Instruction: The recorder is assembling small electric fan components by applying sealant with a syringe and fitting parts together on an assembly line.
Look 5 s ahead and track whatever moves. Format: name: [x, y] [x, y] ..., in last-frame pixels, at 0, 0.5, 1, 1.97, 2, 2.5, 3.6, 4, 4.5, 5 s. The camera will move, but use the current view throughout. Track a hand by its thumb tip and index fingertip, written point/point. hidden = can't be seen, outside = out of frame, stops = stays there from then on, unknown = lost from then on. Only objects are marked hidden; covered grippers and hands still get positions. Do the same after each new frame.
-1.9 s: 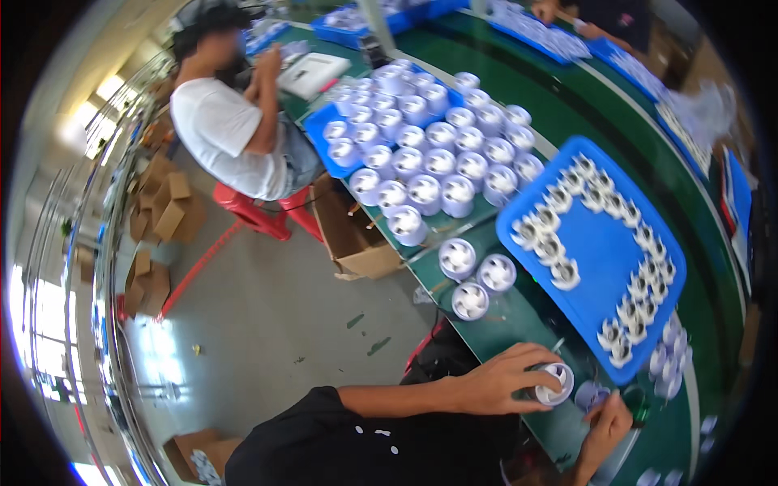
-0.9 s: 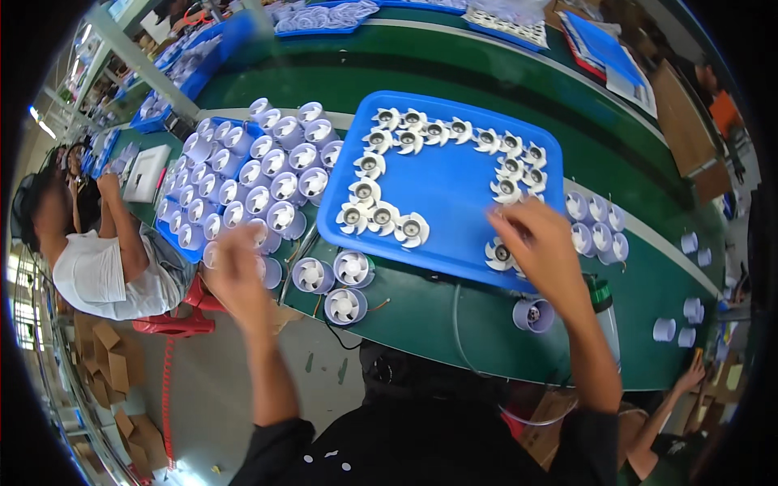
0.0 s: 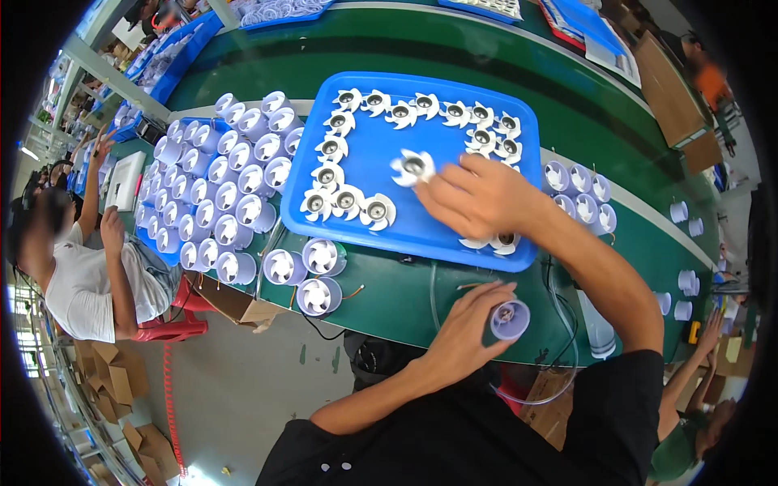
lavender fan housing: [508, 320] [495, 327] [480, 320] [485, 323] [484, 323] [484, 324] hidden hidden hidden hidden
white fan impeller: [413, 168] [510, 319] [489, 319] [489, 317] [486, 318] [480, 319] hidden hidden hidden hidden
lavender fan housing: hidden hidden hidden hidden hidden hidden [676, 291] [657, 308] [560, 303] [472, 301]
lavender fan housing: hidden hidden hidden hidden hidden hidden [686, 304] [669, 319] [580, 281] [522, 287]
left hand: [510, 337]/[510, 296] [494, 345]/[503, 300] [474, 339]/[486, 296] [476, 343]/[492, 298] [476, 343]/[492, 298] [475, 347]/[484, 328] [176, 159]/[170, 154] [131, 207]/[128, 197] [474, 349]/[471, 303] [463, 324]/[463, 286]
right hand: [444, 198]/[430, 186] [517, 326]/[519, 322] [511, 333]/[510, 324] [489, 333]/[498, 329] [489, 331]/[500, 330] [518, 292]/[518, 311] [549, 319]/[551, 313] [662, 315]/[667, 324] [578, 303]/[579, 299] [509, 307]/[532, 268]

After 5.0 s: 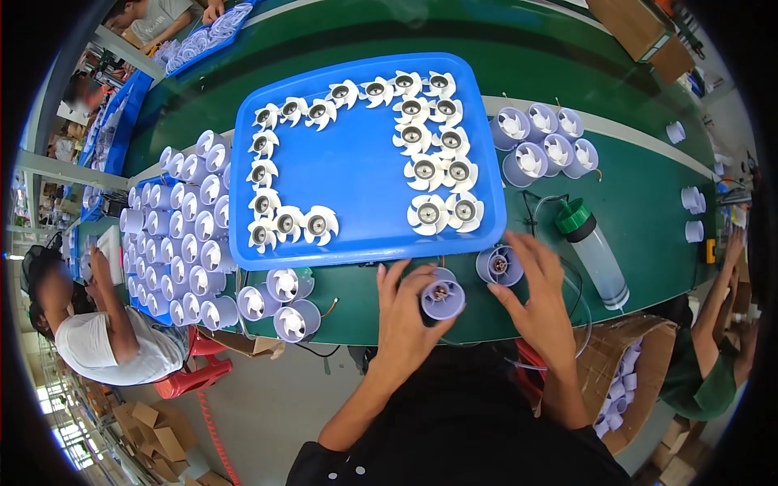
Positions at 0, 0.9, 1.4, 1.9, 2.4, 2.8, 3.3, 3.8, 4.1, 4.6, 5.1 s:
lavender fan housing: [442, 298] [445, 300] [446, 301] [448, 301] [449, 300] [451, 293] [451, 292] [451, 294] [448, 297] [458, 303] [452, 300]
large syringe with green cap: [594, 255] [664, 253] [568, 264] [570, 263] [591, 261] [627, 254] [616, 253] [620, 253] [693, 270] [600, 248] [572, 280]
left hand: [453, 313]/[439, 277] [466, 318]/[451, 270] [474, 317]/[457, 271] [476, 318]/[460, 271] [472, 317]/[458, 271] [485, 314]/[492, 276] [481, 306]/[493, 275] [479, 307]/[492, 279] [466, 319]/[444, 272] [467, 319]/[454, 275] [466, 314]/[446, 272]
right hand: [495, 286]/[510, 239] [698, 270]/[699, 196] [651, 307]/[598, 184] [655, 326]/[594, 189] [675, 322]/[638, 171] [701, 297]/[669, 187] [695, 297]/[656, 179] [694, 291]/[660, 182] [737, 322]/[732, 241] [577, 241]/[595, 211] [370, 218]/[345, 224]

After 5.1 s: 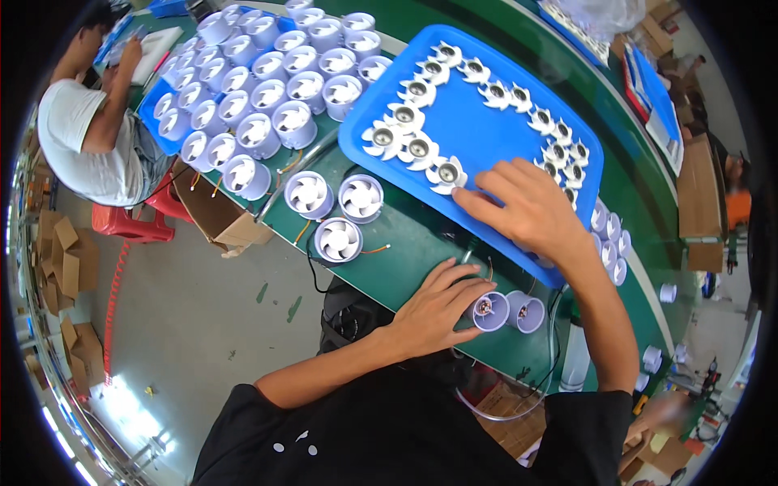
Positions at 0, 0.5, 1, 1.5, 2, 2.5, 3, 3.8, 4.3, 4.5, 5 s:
lavender fan housing: [489, 311] [488, 311] [492, 315] [487, 326] [483, 293] [476, 292] stops
lavender fan housing: [525, 312] [525, 312] [525, 312] [525, 312] [525, 312] [527, 318] [519, 336] [522, 339] [523, 344] [523, 341] [501, 320]
white fan impeller: [446, 175] [463, 160] [495, 317] [488, 327] [486, 289] [477, 293] [477, 293] [477, 293] [477, 293] [477, 293] hidden
white fan impeller: [547, 169] [547, 169] [547, 169] [547, 169] [552, 177] [549, 240] [539, 307] [515, 339] [517, 344] [513, 342] [499, 320]
left hand: [477, 329]/[491, 285] [478, 327]/[489, 289] [479, 330]/[494, 285] [470, 338]/[492, 295] [482, 335]/[504, 318] [512, 338]/[527, 293] [506, 351]/[518, 314] [503, 351]/[528, 316] [500, 356]/[529, 325] [499, 357]/[528, 323] [487, 338]/[505, 300]
right hand: [485, 204]/[468, 193] [483, 195]/[472, 181] [513, 319]/[514, 317] [503, 322]/[511, 339] [549, 187]/[552, 177] [524, 193]/[525, 181] [542, 336]/[546, 325] [529, 348]/[529, 350] [526, 355]/[529, 367] [550, 350]/[542, 368] [529, 329]/[517, 342]

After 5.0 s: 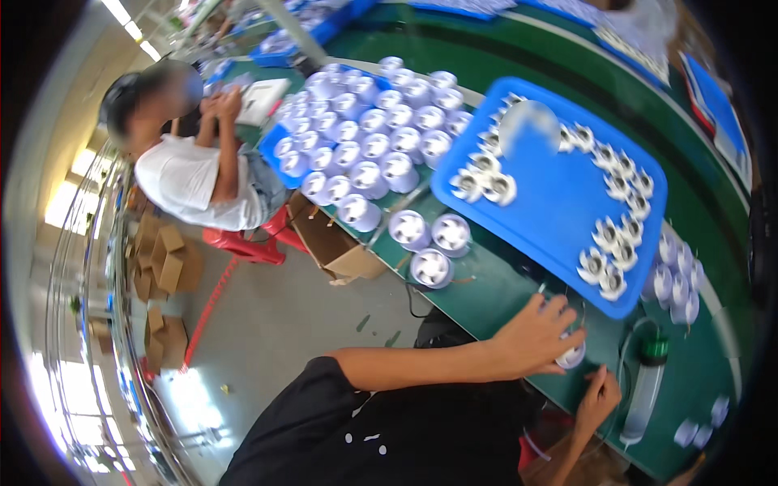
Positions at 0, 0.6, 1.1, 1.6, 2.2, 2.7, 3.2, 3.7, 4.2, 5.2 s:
lavender fan housing: [547, 318] [481, 266] [264, 139] hidden hidden hidden hidden hidden hidden hidden
lavender fan housing: [569, 350] [513, 296] [275, 123] hidden hidden hidden hidden hidden hidden hidden
white fan impeller: [570, 352] [497, 296] [271, 122] hidden hidden hidden hidden hidden hidden hidden
large syringe with green cap: [644, 389] [644, 389] [644, 389] [644, 389] [644, 389] [644, 389] [644, 389] [644, 389] [644, 389] [703, 410]
lavender fan housing: hidden hidden hidden hidden [698, 430] [698, 430] [681, 430] [572, 337] [572, 344] [563, 347]
lavender fan housing: hidden hidden hidden hidden hidden [706, 410] [694, 413] [592, 350] [589, 356] [589, 358]
left hand: [557, 370]/[577, 332] [506, 340]/[515, 250] [281, 134]/[270, 110] [275, 113]/[272, 106] [520, 347]/[516, 347] [518, 331]/[516, 334] [522, 340]/[526, 341] [545, 369]/[567, 321] [540, 364]/[563, 327] [557, 369]/[574, 326]
right hand: [602, 367]/[591, 380] [608, 361]/[597, 374] [608, 357]/[604, 365] [603, 366]/[594, 380] [611, 392]/[605, 402] [668, 416]/[660, 420] [689, 417]/[692, 418] [567, 376]/[569, 352] [562, 372]/[602, 350] unknown

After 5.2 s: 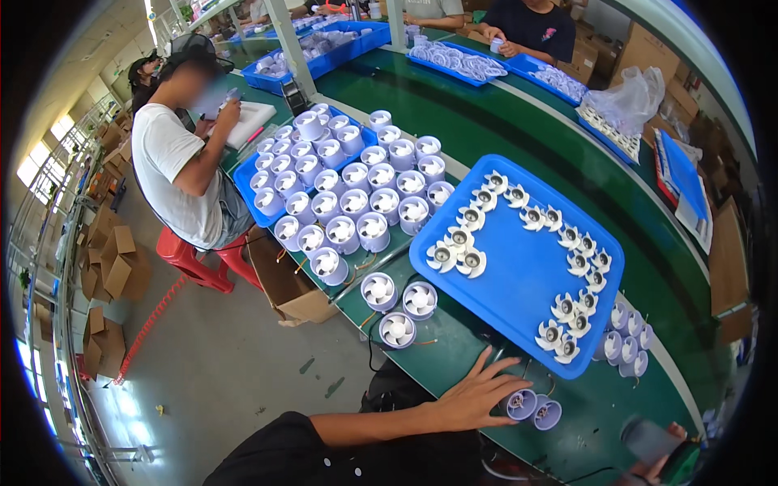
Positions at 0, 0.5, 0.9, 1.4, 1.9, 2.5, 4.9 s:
large syringe with green cap: [659, 450] [610, 423] [599, 416] [599, 415] [599, 414] [603, 399] [609, 443]
right hand: [670, 459]/[685, 433] [643, 459]/[667, 384] [634, 450]/[656, 371] [632, 454]/[655, 369] [638, 445]/[650, 368] [655, 390]/[647, 350] [643, 473]/[666, 406]

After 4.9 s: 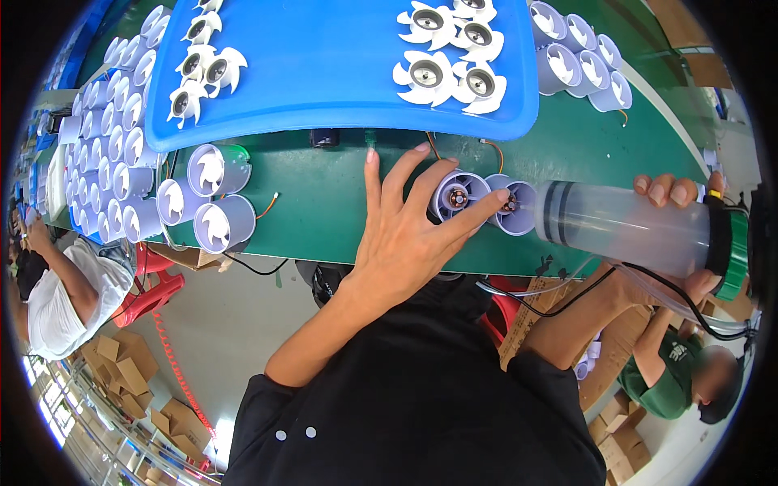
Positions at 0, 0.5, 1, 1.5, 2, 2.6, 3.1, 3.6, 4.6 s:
large syringe with green cap: [637, 230] [639, 230] [640, 235] [649, 314] [615, 361] [625, 346] [644, 323] [627, 277] [625, 272]
lavender fan housing: hidden hidden [699, 204] [699, 204] [690, 226] [678, 225] [486, 261] [480, 242] [478, 243]
right hand: [710, 297]/[703, 167] [710, 310]/[705, 177] [707, 304]/[705, 192] [693, 359]/[711, 283] [641, 393]/[660, 347] [652, 380]/[671, 331] [679, 361]/[697, 294] [684, 367]/[711, 235] [679, 387]/[714, 236]

